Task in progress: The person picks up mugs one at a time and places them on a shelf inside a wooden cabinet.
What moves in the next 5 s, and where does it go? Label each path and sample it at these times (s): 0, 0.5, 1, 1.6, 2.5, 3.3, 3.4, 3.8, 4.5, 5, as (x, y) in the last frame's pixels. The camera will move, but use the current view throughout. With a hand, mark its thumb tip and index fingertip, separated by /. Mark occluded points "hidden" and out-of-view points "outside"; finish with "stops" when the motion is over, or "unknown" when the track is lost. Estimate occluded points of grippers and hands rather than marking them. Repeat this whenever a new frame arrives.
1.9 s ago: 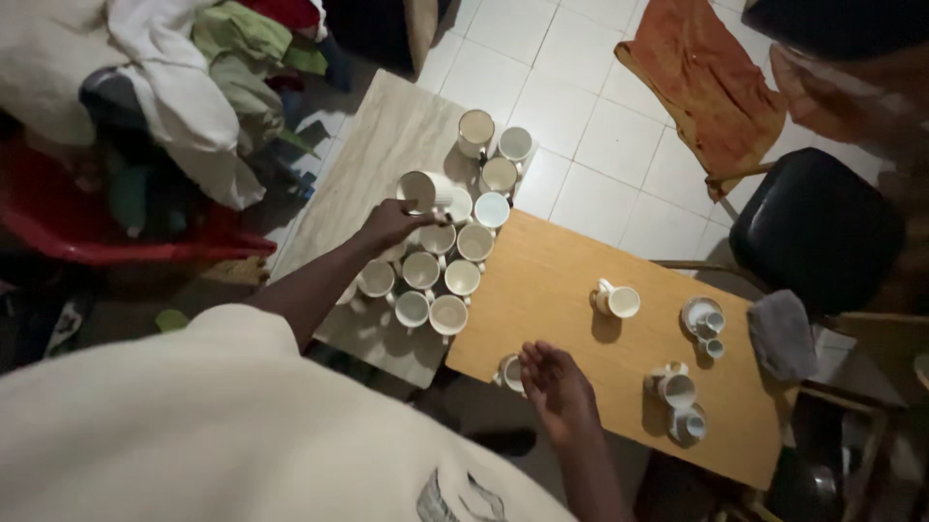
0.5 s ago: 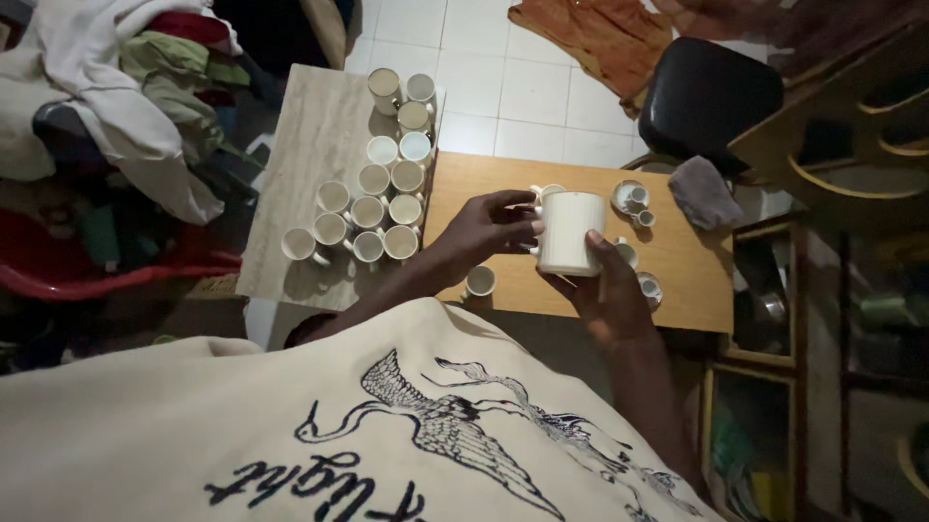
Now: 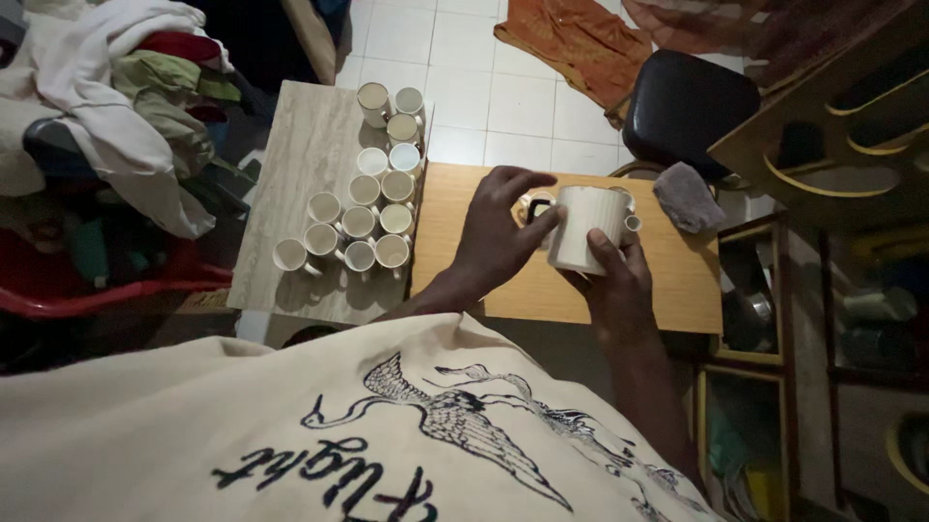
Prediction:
white ribbed mug with dark handle: (588, 229) (571, 235) (571, 240) (572, 241) (567, 243) (610, 223) (614, 223) (613, 225) (694, 259) (803, 367)
left hand: (559, 213)/(549, 183) (562, 197)/(563, 197) (559, 206)/(563, 207) (558, 207)/(563, 208) (555, 192)/(556, 209) (573, 210)/(564, 177) (585, 224)/(580, 194) (581, 210)/(589, 190) (654, 265)/(677, 222) (724, 370)/(767, 299)
right hand: (596, 233)/(599, 214) (594, 238)/(576, 229) (596, 239)/(575, 233) (600, 238)/(575, 231) (598, 239)/(570, 229) (595, 240)/(644, 215) (590, 243)/(653, 209) (619, 249)/(662, 213) (708, 290)/(739, 253) (811, 386)/(910, 376)

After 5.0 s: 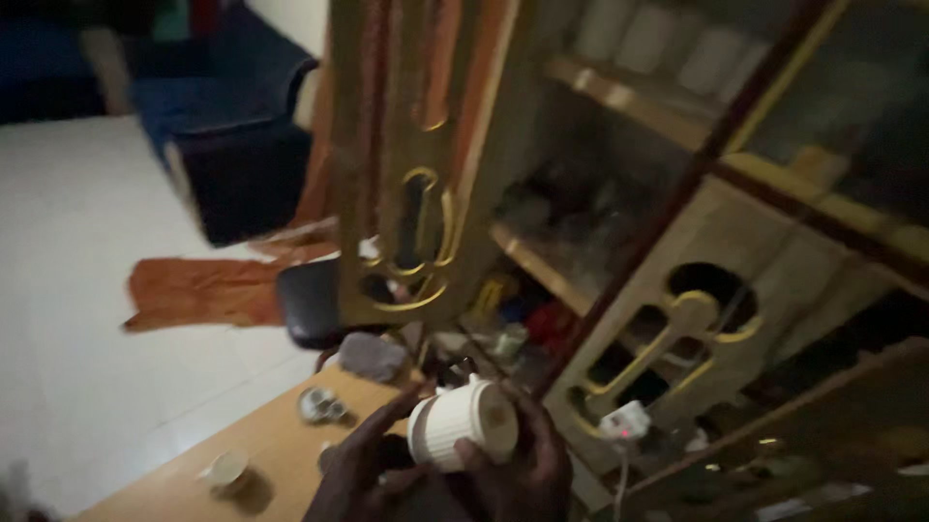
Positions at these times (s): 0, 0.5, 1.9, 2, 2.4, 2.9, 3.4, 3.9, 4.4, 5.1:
white ribbed mug with dark handle: (463, 425) (571, 282) (678, 71) (679, 72) (669, 74) (672, 74) (668, 73) (669, 72) (674, 85) (674, 85)
left hand: (429, 469)/(422, 391) (552, 306)/(541, 224) (627, 80)/(623, 75) (621, 80)/(610, 75) (624, 84)/(612, 69) (624, 70)/(608, 83) (620, 81)/(610, 65) (618, 83)/(610, 73) (588, 106)/(590, 78) (383, 419)/(376, 402)
right hand: (466, 441)/(506, 385) (558, 292)/(628, 238) (649, 63)/(691, 57) (652, 65)/(691, 63) (639, 78)/(679, 73) (648, 66)/(702, 53) (648, 63)/(656, 73) (660, 41)/(653, 60) (596, 88)/(603, 98) (480, 424)/(480, 420)

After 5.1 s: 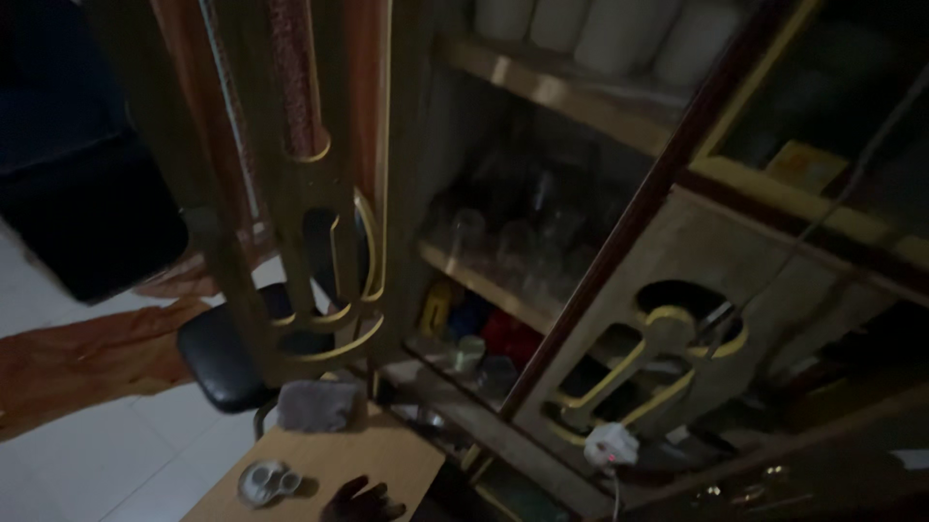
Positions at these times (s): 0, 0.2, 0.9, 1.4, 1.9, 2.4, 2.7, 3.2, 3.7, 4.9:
left hand: (356, 490)/(343, 467) (303, 498)/(324, 495) outside unknown
right hand: (466, 464)/(464, 457) outside/(455, 507) outside outside outside outside outside outside outside outside

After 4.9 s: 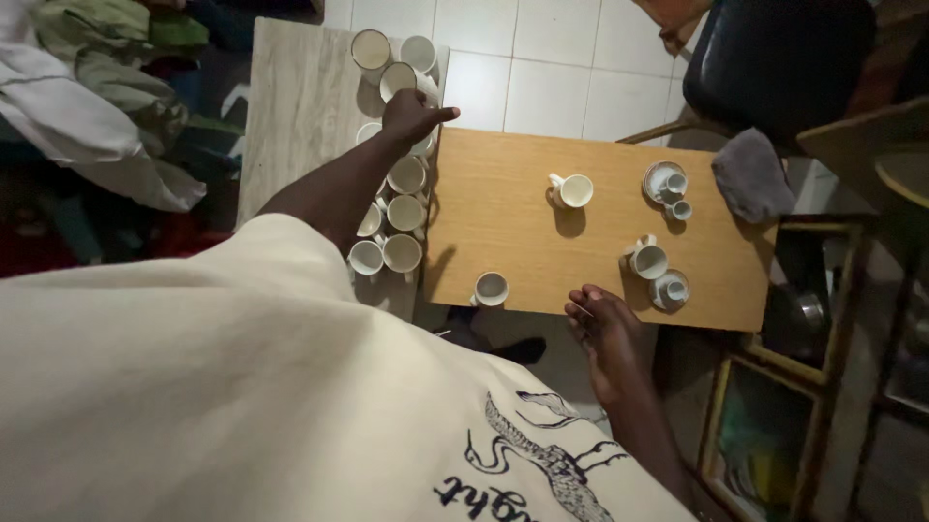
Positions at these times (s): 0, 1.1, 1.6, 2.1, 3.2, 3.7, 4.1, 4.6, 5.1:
white ribbed mug with dark handle: (406, 86) hidden outside outside outside hidden hidden hidden outside
left hand: (458, 113)/(426, 113) (594, 210)/(600, 210) (691, 210)/(688, 224) (695, 208)/(687, 245) (678, 229)/(669, 238) (625, 215)/(661, 243) (618, 212)/(661, 239) (663, 223)/(690, 249) (713, 256)/(725, 264)
right hand: (596, 297)/(586, 292) (635, 269)/(682, 184) (776, 280)/(769, 212) (898, 324)/(801, 229) (749, 277)/(751, 242) (771, 301)/(763, 267) (845, 310)/(816, 291) (877, 337)/(846, 326) (795, 322)/(757, 301)

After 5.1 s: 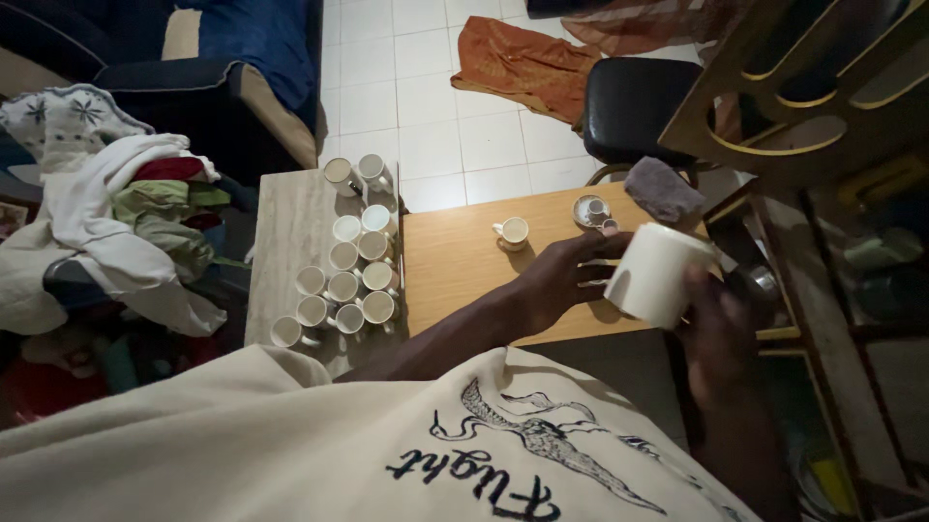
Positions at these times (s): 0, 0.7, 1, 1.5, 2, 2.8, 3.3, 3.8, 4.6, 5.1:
white ribbed mug with dark handle: (659, 276) (699, 315) (742, 350) outside outside outside outside outside outside outside
left hand: (606, 229)/(632, 242) (653, 256)/(676, 270) (723, 291)/(746, 296) outside unknown
right hand: (696, 271)/(676, 271) (698, 298)/(731, 266) (721, 359)/(795, 318) outside unknown

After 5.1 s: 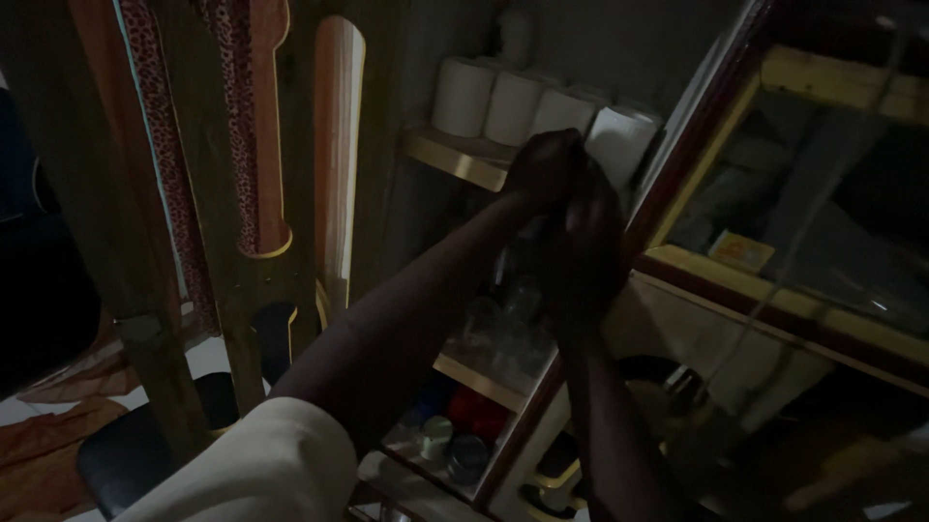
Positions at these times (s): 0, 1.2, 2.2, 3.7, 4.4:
left hand: (576, 145)/(574, 158) (507, 331)/(515, 305) outside outside outside
right hand: (555, 211)/(584, 172) (533, 314)/(527, 281) outside outside outside

